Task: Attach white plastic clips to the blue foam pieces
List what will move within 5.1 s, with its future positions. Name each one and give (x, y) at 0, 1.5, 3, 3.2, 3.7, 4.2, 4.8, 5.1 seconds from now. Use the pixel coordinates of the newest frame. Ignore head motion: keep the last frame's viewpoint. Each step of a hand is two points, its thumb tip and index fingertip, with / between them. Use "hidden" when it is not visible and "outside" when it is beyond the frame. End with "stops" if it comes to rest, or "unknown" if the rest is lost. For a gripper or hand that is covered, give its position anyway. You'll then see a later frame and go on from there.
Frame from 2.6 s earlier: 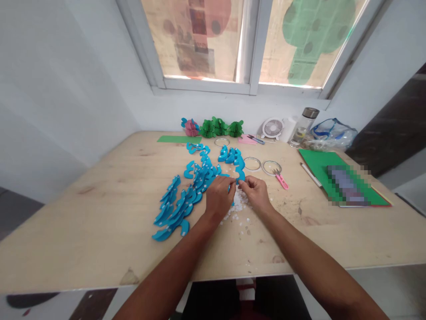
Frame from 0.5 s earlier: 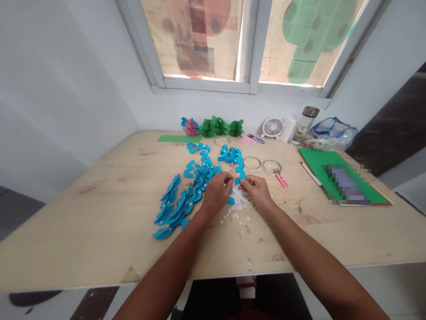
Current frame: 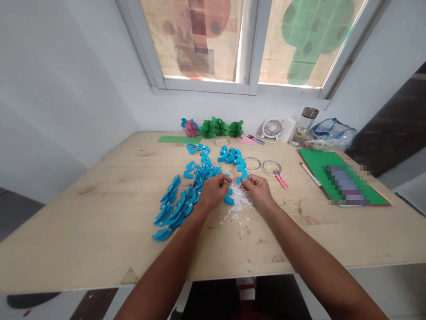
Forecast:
blue S-shaped foam piece: (242, 170) (247, 165) (247, 165) (241, 170) (234, 172) stops
blue S-shaped foam piece: (228, 198) hidden (233, 180) (233, 176) (232, 175) (230, 174) stops
left hand: (228, 184)/(232, 185) (235, 190)/(235, 193) (232, 181)/(228, 180) (232, 180)/(228, 180) (231, 177)/(228, 180) stops
right hand: (241, 180)/(243, 187) (246, 175)/(244, 178) (246, 175)/(245, 180) (240, 180)/(241, 186) (236, 184)/(237, 191) stops

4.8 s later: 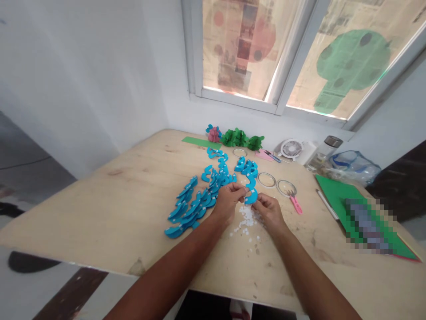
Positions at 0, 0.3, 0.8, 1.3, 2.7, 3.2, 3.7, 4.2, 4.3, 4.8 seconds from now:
left hand: (249, 188)/(246, 192) (249, 189)/(246, 192) (249, 189)/(246, 191) (252, 189)/(250, 183) (249, 189)/(246, 184) (250, 190)/(247, 185) stops
right hand: (252, 200)/(252, 207) (252, 201)/(253, 209) (252, 201)/(253, 208) (254, 201)/(252, 206) (251, 200)/(251, 207) (256, 199)/(257, 192) (257, 199)/(254, 200) (258, 198)/(256, 202) stops

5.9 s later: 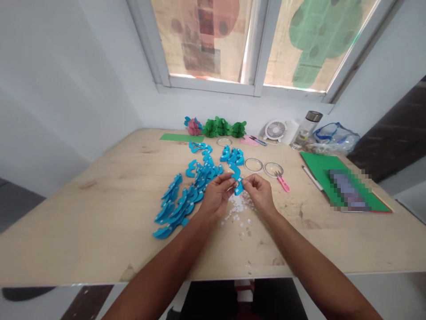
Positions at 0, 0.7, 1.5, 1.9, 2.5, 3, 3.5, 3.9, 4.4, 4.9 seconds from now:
blue S-shaped foam piece: (237, 179) (236, 178) (234, 177) (235, 176) (235, 177) (239, 180) (243, 184) (244, 186) stops
blue S-shaped foam piece: (237, 180) (236, 179) (234, 178) (235, 177) (235, 178) (239, 181) (243, 185) (244, 187) stops
left hand: (236, 181)/(232, 176) (236, 181)/(232, 175) (233, 178)/(228, 174) (233, 179)/(229, 175) (234, 180)/(230, 175) (238, 183)/(235, 177) (243, 186)/(239, 182) (244, 188)/(241, 183) (243, 185)/(242, 174) (243, 188)/(246, 175)
right hand: (243, 182)/(245, 187) (242, 182)/(244, 180) (239, 183)/(240, 182) (232, 189)/(234, 192) (233, 188)/(235, 194) (240, 182)/(240, 187) (243, 180)/(242, 181) stops

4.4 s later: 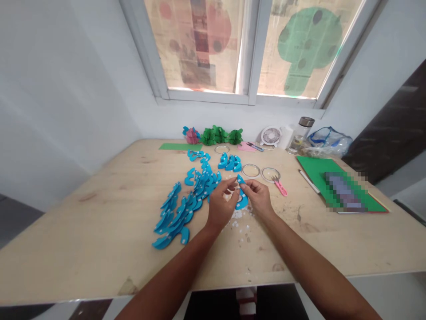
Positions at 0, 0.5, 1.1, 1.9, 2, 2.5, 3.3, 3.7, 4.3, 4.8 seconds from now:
blue S-shaped foam piece: (242, 192) (242, 194) (238, 199) (235, 204) (235, 203) (236, 201) (238, 199) stops
blue S-shaped foam piece: (242, 193) (242, 195) (238, 200) (235, 205) (235, 204) (236, 202) (238, 200) stops
left hand: (240, 191)/(238, 180) (240, 194)/(243, 181) (235, 188)/(235, 187) (234, 186)/(232, 190) (234, 186)/(233, 189) (233, 185)/(233, 187) (232, 188)/(236, 189) (231, 188)/(235, 190) (229, 190)/(233, 191) (232, 188)/(235, 181)
right hand: (241, 186)/(241, 187) (241, 187)/(239, 187) (237, 191)/(234, 192) (232, 195)/(234, 200) (233, 195)/(235, 199) (235, 193)/(231, 196) (238, 191)/(232, 191) stops

